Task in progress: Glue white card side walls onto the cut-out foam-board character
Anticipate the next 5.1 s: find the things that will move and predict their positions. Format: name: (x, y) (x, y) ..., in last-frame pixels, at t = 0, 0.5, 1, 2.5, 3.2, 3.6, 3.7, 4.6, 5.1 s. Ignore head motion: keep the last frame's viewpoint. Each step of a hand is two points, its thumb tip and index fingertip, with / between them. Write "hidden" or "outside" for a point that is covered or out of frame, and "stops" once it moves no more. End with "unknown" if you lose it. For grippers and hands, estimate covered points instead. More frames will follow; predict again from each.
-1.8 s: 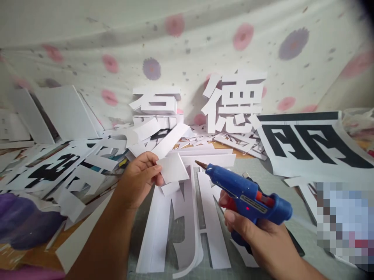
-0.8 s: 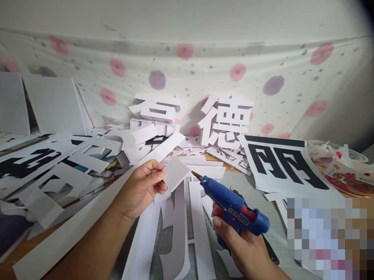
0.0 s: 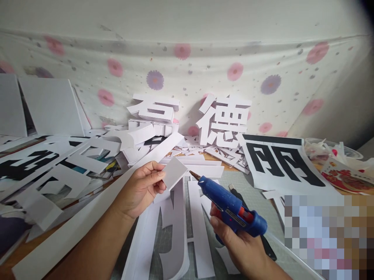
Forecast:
blue hot glue gun: (231, 208) (236, 210) (231, 209) (233, 210) (229, 213) (235, 215) (235, 215) (231, 215) (230, 215)
left hand: (169, 172)/(164, 169) (172, 175)/(171, 173) (177, 178)/(176, 176) (171, 176)/(168, 173) (170, 175)/(166, 172) (171, 176)/(167, 174) (173, 177)/(168, 174) (172, 176)/(165, 172) (172, 177)/(164, 171)
right hand: (211, 215)/(212, 217) (213, 220)/(212, 218) (211, 224)/(209, 224) (212, 219)/(212, 221) (211, 219)/(218, 231) (216, 223)/(224, 234) (219, 221)/(225, 233) (215, 219)/(219, 232) (215, 219)/(223, 233)

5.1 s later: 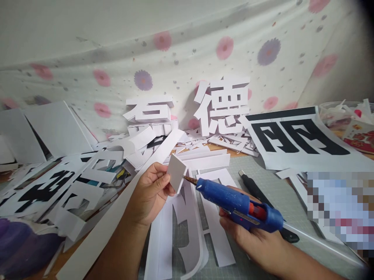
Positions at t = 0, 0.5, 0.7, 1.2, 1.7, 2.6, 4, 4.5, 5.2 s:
blue hot glue gun: (238, 205) (235, 207) (235, 208) (232, 211) (229, 213) (247, 206) (239, 201) (238, 202) (236, 206)
small white card piece: (176, 173) (175, 172) (174, 171) (173, 170) (172, 170) (176, 173) (175, 191) (175, 190) (172, 187)
left hand: (173, 177)/(165, 172) (171, 176)/(164, 171) (171, 176)/(164, 171) (169, 175)/(164, 170) (168, 175)/(162, 170) (170, 176)/(166, 171) (169, 178)/(163, 175) (168, 178)/(163, 174) (163, 176)/(160, 173)
right hand: (223, 212)/(233, 225) (223, 213)/(231, 228) (223, 214)/(231, 229) (225, 219)/(234, 232) (225, 223)/(235, 232) (229, 210)/(243, 225) (225, 214)/(224, 218) (225, 212)/(225, 218) (224, 217)/(227, 225)

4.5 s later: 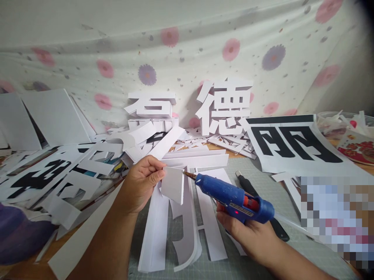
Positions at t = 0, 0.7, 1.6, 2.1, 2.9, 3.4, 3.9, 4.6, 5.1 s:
blue hot glue gun: (234, 199) (231, 203) (228, 206) (228, 208) (230, 206) (230, 206) (228, 207) (228, 208) (235, 207)
small white card piece: (173, 184) (170, 181) (166, 175) (165, 173) (167, 175) (168, 176) (165, 173) (164, 171) (169, 184)
left hand: (168, 172)/(162, 168) (163, 170)/(159, 167) (161, 167)/(156, 164) (160, 165)/(154, 162) (161, 166)/(156, 163) (162, 166)/(157, 164) (160, 165)/(155, 162) (159, 165)/(153, 162) (165, 171)/(161, 169)
right hand: (221, 208)/(220, 214) (220, 213)/(221, 221) (221, 215)/(223, 228) (220, 217)/(225, 229) (222, 215)/(223, 229) (220, 214)/(219, 227) (220, 216)/(223, 230) (221, 217)/(224, 231) (223, 214)/(228, 229)

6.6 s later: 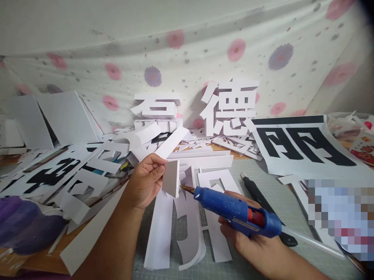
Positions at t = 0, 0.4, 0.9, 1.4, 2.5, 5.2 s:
blue hot glue gun: (237, 212) (239, 210) (240, 209) (238, 210) (238, 210) outside
right hand: (230, 219)/(235, 232) (230, 218)/(234, 233) (228, 215)/(235, 231) (230, 217)/(237, 233) (228, 217)/(237, 230) outside

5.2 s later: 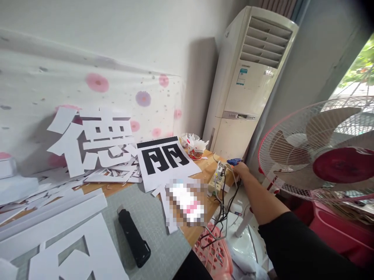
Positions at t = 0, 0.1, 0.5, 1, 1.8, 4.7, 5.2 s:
blue hot glue gun: (235, 162) (231, 162) (229, 168) (229, 168) hidden hidden hidden
right hand: (230, 162)/(232, 160) (228, 162)/(230, 161) (234, 153)/(236, 151) (121, 214)/(119, 205) outside outside outside

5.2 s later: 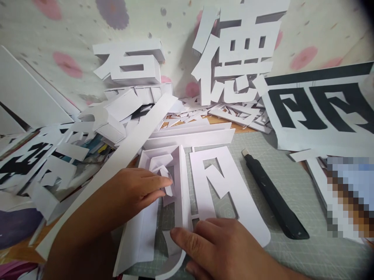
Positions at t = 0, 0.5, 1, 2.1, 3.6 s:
left hand: (160, 190)/(169, 186) (166, 193)/(169, 184) (167, 193)/(168, 184) (169, 188)/(172, 190) (171, 187)/(171, 183)

